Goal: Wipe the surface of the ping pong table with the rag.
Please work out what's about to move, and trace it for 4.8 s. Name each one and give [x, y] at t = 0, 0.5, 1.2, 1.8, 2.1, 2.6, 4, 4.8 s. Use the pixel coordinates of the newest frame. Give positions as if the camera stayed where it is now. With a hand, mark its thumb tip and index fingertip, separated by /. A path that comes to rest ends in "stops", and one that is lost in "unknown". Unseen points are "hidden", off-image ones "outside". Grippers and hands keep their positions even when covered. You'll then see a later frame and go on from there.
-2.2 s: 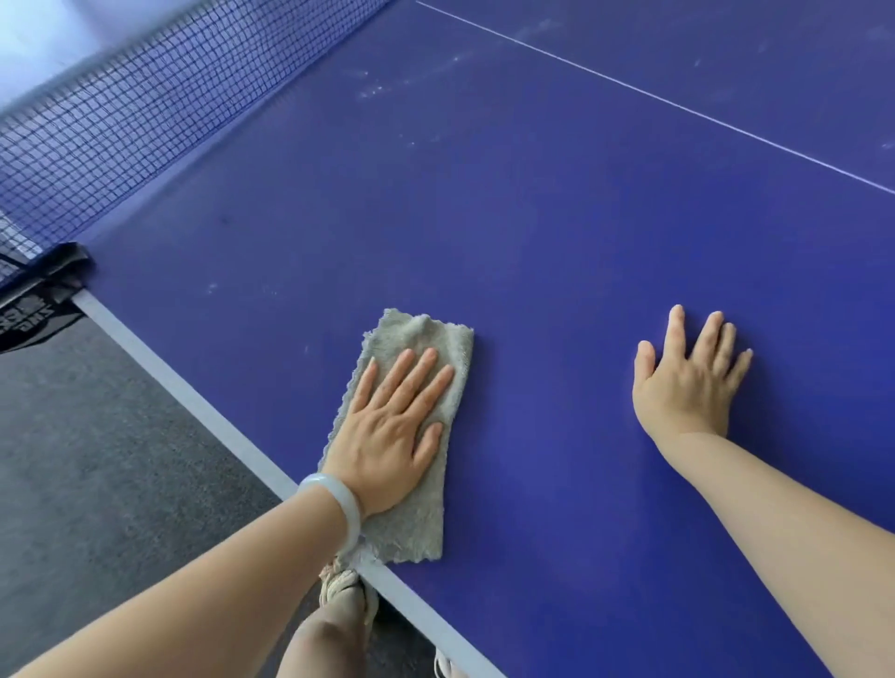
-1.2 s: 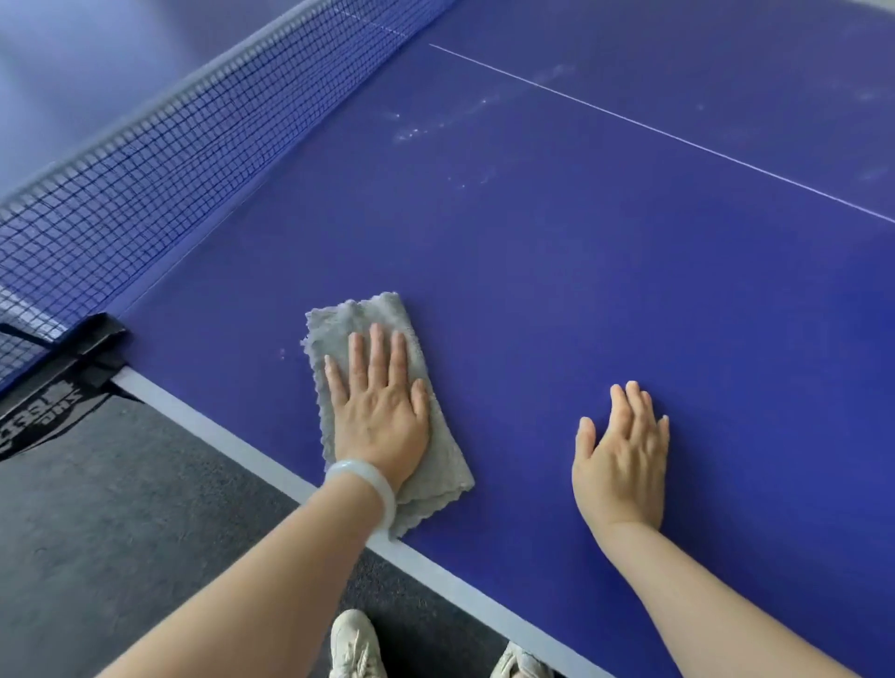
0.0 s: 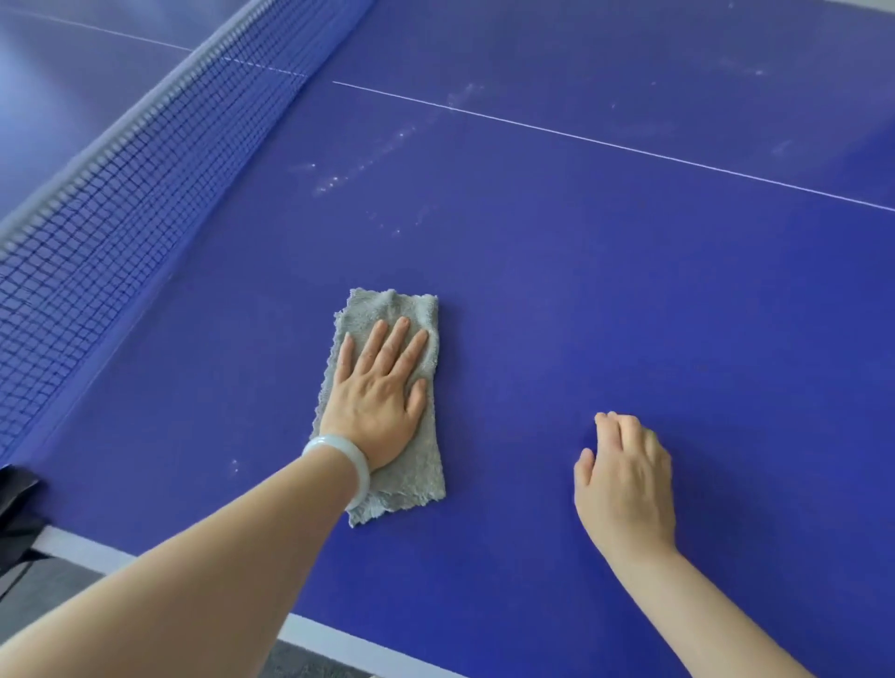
gray rag with scalloped edges: [382, 403] [385, 465] [281, 527] [287, 475] [239, 444] [165, 493] [247, 359] [406, 356]
left hand: [421, 376]/[419, 331] [423, 439]/[421, 383] [317, 502]/[310, 440] [322, 439]/[307, 383] [270, 399]/[245, 354] [181, 443]/[142, 401] [266, 318]/[239, 282] [447, 345]/[460, 300]
right hand: [594, 459]/[608, 427] [471, 376]/[496, 338] [470, 377]/[497, 341] [464, 378]/[493, 340] [420, 422]/[412, 375] [375, 377]/[414, 332] [481, 296]/[507, 259] [480, 272]/[501, 250]

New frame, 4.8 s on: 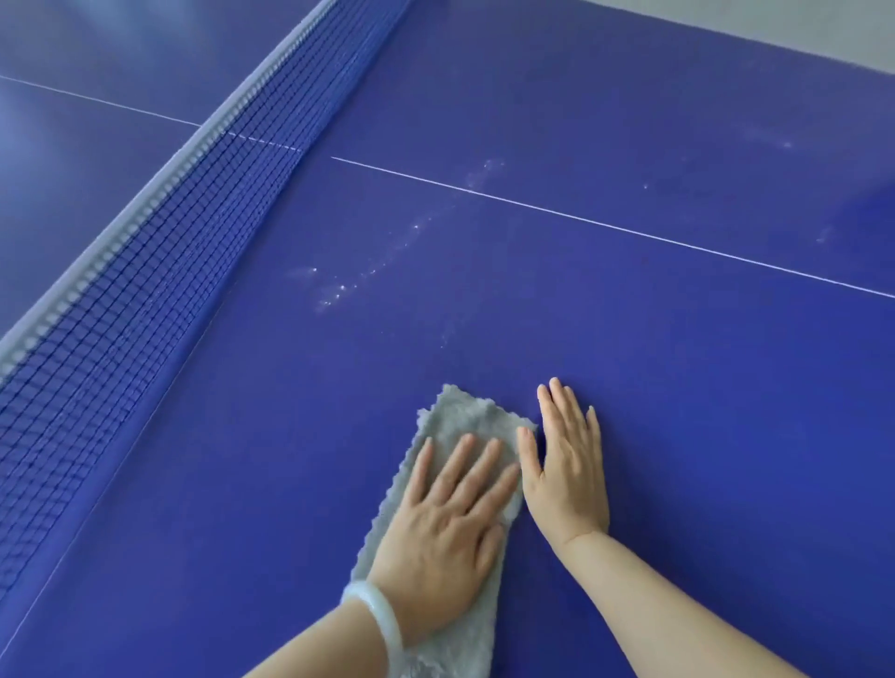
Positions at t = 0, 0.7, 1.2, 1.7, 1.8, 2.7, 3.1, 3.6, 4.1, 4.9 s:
gray rag with scalloped edges: [443, 538] [376, 358] [489, 421] [455, 369] [504, 361] [476, 256] [331, 226] [365, 277] [387, 362] [289, 356]
left hand: [493, 520]/[505, 460] [415, 335]/[418, 294] [536, 436]/[558, 388] [497, 359]/[505, 315] [548, 350]/[560, 311] [510, 245]/[524, 215] [359, 199]/[343, 170] [393, 250]/[387, 213] [424, 330]/[421, 285] [330, 329]/[322, 283]
right hand: [528, 424]/[546, 384] [612, 359]/[642, 327] [607, 324]/[646, 309] [587, 324]/[623, 303] [586, 326]/[621, 304] [525, 260]/[542, 242] [519, 262]/[544, 242] [512, 265]/[543, 244] [463, 296]/[485, 262] [439, 292]/[466, 262]

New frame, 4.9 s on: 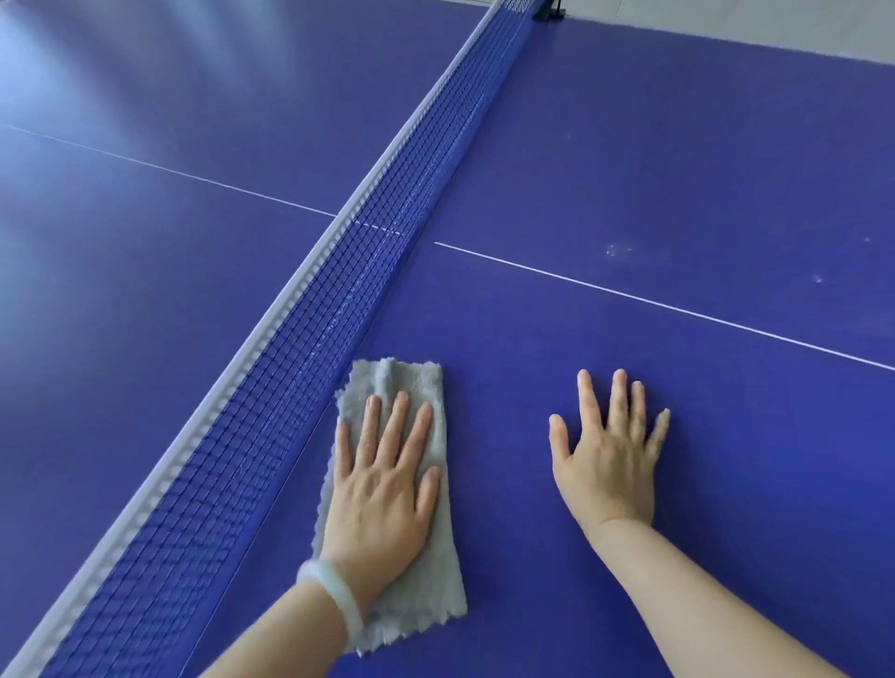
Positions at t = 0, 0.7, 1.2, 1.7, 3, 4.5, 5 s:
gray rag with scalloped edges: [387, 500] [474, 570] [441, 521] [389, 423] [462, 460] outside outside
left hand: [432, 467]/[425, 407] [534, 570]/[543, 499] [483, 491]/[472, 427] [421, 389]/[406, 345] outside/[251, 604] outside outside
right hand: [558, 418]/[589, 379] [560, 418]/[592, 372] [559, 419]/[590, 375] [561, 419]/[593, 376] [422, 454]/[437, 400] outside outside

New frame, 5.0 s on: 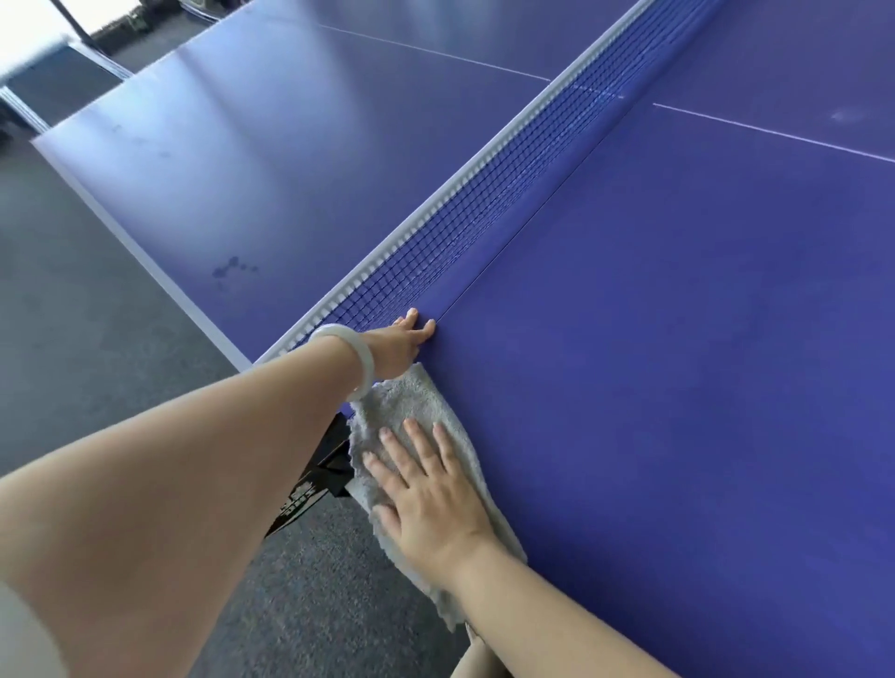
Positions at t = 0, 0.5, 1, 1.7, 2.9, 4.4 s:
gray rag with scalloped edges: [427, 489] [543, 472] outside [670, 313] [662, 156] outside
left hand: [410, 344]/[427, 320] [448, 368]/[432, 325] [563, 305]/[554, 265] [584, 269]/[580, 230] [591, 262]/[584, 230] [656, 288]/[654, 263]
right hand: [379, 501]/[373, 447] [494, 464]/[517, 407] [835, 410]/outside [629, 303]/[631, 265] [625, 143]/[650, 119] outside

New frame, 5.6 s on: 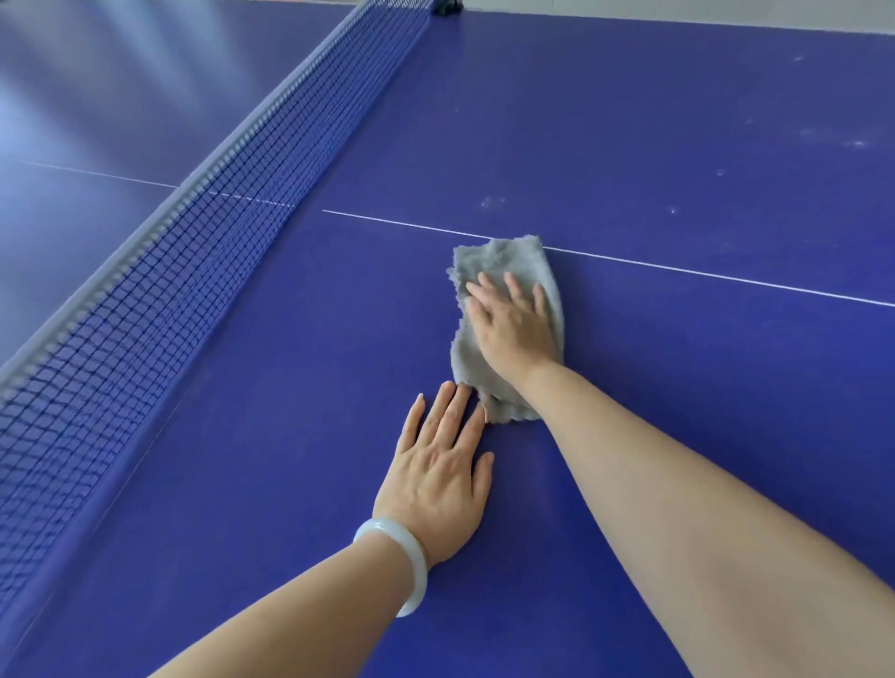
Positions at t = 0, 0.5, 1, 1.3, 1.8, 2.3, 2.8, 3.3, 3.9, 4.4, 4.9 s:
gray rag with scalloped edges: [506, 327] [768, 442] outside outside outside outside outside outside outside outside outside
left hand: [486, 449]/[483, 391] [482, 451]/[480, 392] [482, 452]/[481, 396] [552, 542]/[556, 492] [615, 629]/[615, 548] [618, 628]/[619, 548] [621, 630]/[618, 547] outside/[584, 656] outside outside outside
right hand: [471, 298]/[468, 281] [743, 400]/[790, 378] outside outside outside/[737, 599] outside/[681, 593] outside/[735, 659] outside outside outside outside

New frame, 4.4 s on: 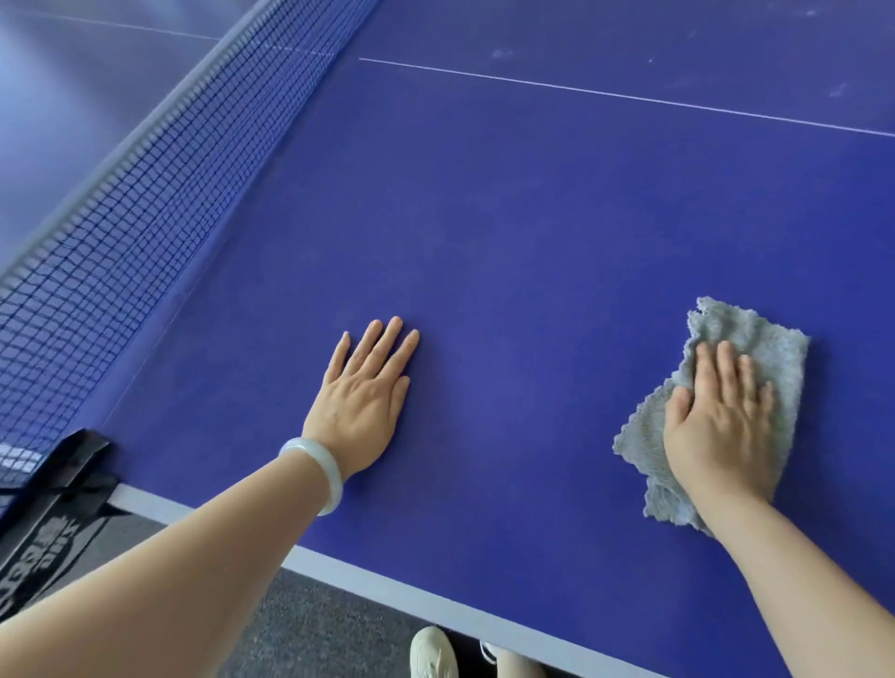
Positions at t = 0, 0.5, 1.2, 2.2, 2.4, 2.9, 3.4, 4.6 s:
gray rag with scalloped edges: [720, 414] [559, 441] [645, 523] [732, 588] [866, 638] [879, 628] outside outside
left hand: [396, 375]/[407, 330] [385, 369]/[400, 328] [387, 373]/[397, 333] [670, 484]/[656, 432] [675, 487]/[660, 432] [826, 505]/[823, 461] [816, 404]/[801, 351] [748, 322]/[741, 280]
right hand: [691, 390]/[716, 355] [534, 420]/[550, 378] [611, 495]/[626, 440] [693, 558]/[720, 501] [833, 621]/[817, 554] [840, 596]/[834, 533] outside outside

